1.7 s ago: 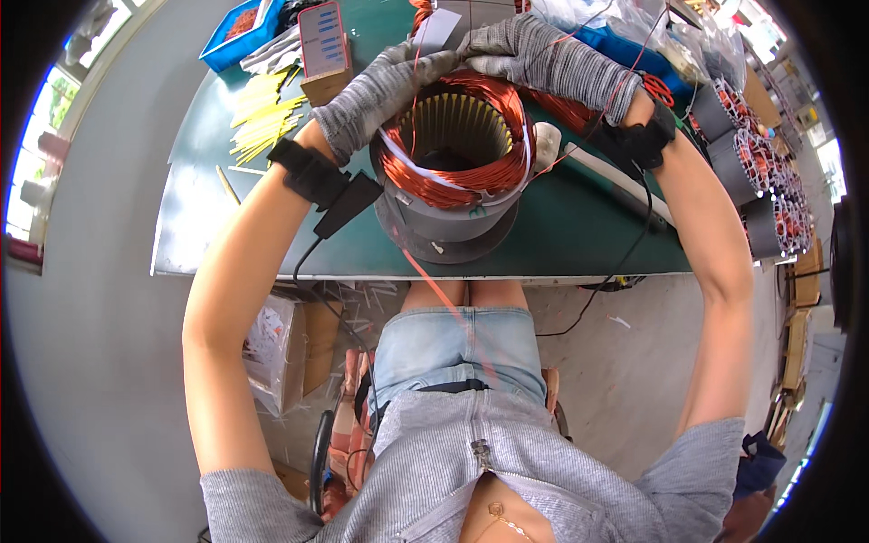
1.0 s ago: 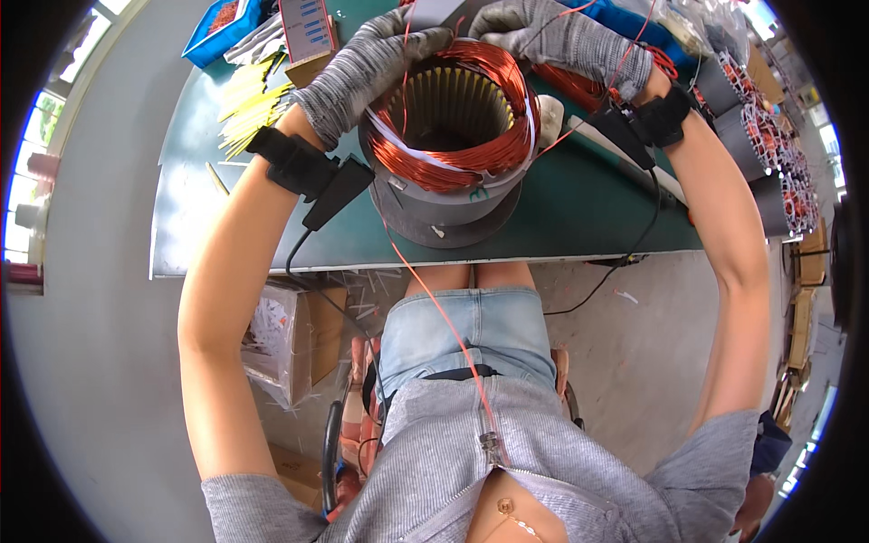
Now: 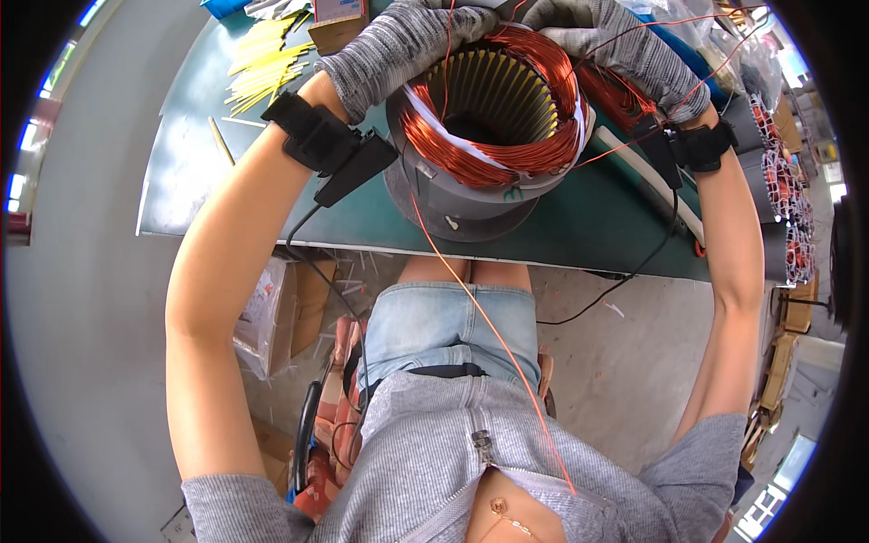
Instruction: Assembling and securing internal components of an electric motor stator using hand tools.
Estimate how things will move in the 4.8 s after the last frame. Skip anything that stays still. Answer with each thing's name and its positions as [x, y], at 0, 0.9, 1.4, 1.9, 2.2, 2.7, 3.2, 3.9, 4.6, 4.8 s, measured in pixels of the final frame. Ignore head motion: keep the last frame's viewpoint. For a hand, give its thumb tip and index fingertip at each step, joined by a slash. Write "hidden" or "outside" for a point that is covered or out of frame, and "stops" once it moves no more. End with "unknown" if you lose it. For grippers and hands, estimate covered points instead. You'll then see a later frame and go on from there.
grey motor stator with copper windings and white ties: [483, 133] [488, 129] [465, 134] [457, 130] [460, 122] [441, 114] [462, 123] [477, 113] [472, 117] [457, 116]
white insulation paper piece: [482, 4] outside outside [323, 81] [386, 140] [490, 191] [415, 183] [428, 160] hidden hidden
left hand: [497, 18]/[515, 15] [492, 31]/[496, 36] [370, 8]/outside [294, 76]/[334, 48] [375, 150]/[382, 129] [466, 207]/[470, 183] [394, 204]/[402, 176] [414, 158]/[408, 165] [392, 59]/[396, 65] [380, 59]/[376, 62]
right hand: [546, 37]/[525, 35] [537, 45]/[523, 38] [541, 74]/[522, 40] [557, 31]/[540, 30] [681, 86]/[662, 99] [514, 130]/[493, 97] [525, 103]/[544, 83] [524, 146]/[534, 131] [430, 156]/[462, 121] [553, 124]/[544, 89]

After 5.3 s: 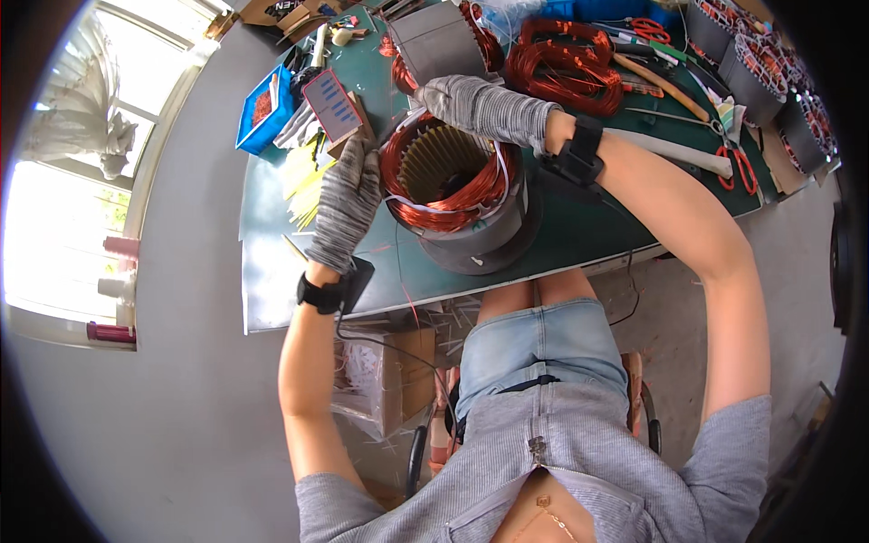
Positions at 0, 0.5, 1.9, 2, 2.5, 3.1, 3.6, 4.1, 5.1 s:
small scissors: hidden hidden hidden hidden hidden hidden [637, 47] [637, 47] [622, 36]
left hand: [372, 154]/[370, 150] [370, 148]/[371, 135] [369, 147]/[375, 147] [368, 147]/[375, 142] [371, 140]/[378, 123] [371, 138]/[381, 122] [400, 127]/[419, 109] [409, 119]/[431, 111] [395, 114]/[419, 110]
right hand: [413, 99]/[424, 102] [424, 104]/[421, 101] [392, 123]/[382, 108] [391, 124]/[382, 113] [404, 114]/[383, 95] [446, 96]/[434, 90] [532, 133]/[520, 126] [653, 66]/[654, 68] [636, 12]/[630, 25]

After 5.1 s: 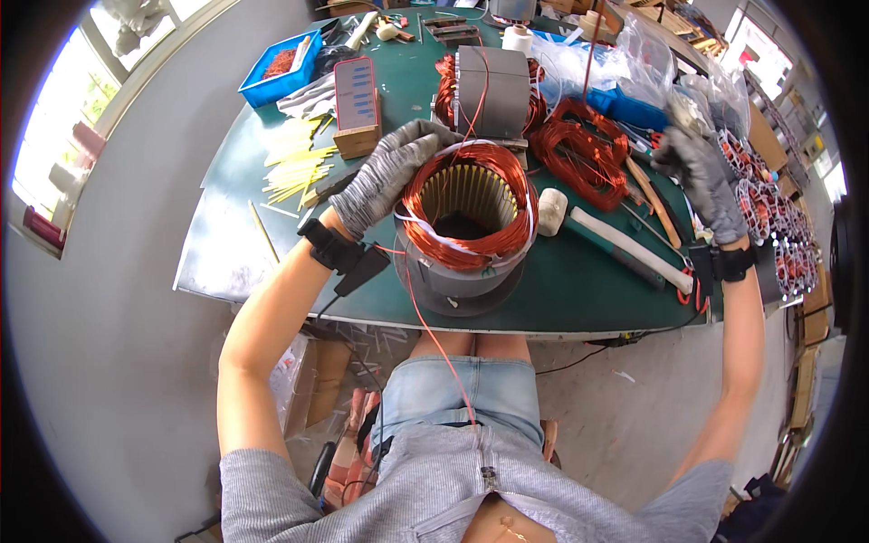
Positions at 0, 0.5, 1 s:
small scissors: [660, 157] [530, 135] [526, 148]
left hand: [442, 135]/[458, 141] [457, 141]/[467, 139] [464, 141]/[471, 140]
right hand: [675, 139]/[663, 146] [547, 159]/[550, 136] [545, 172]/[534, 152]

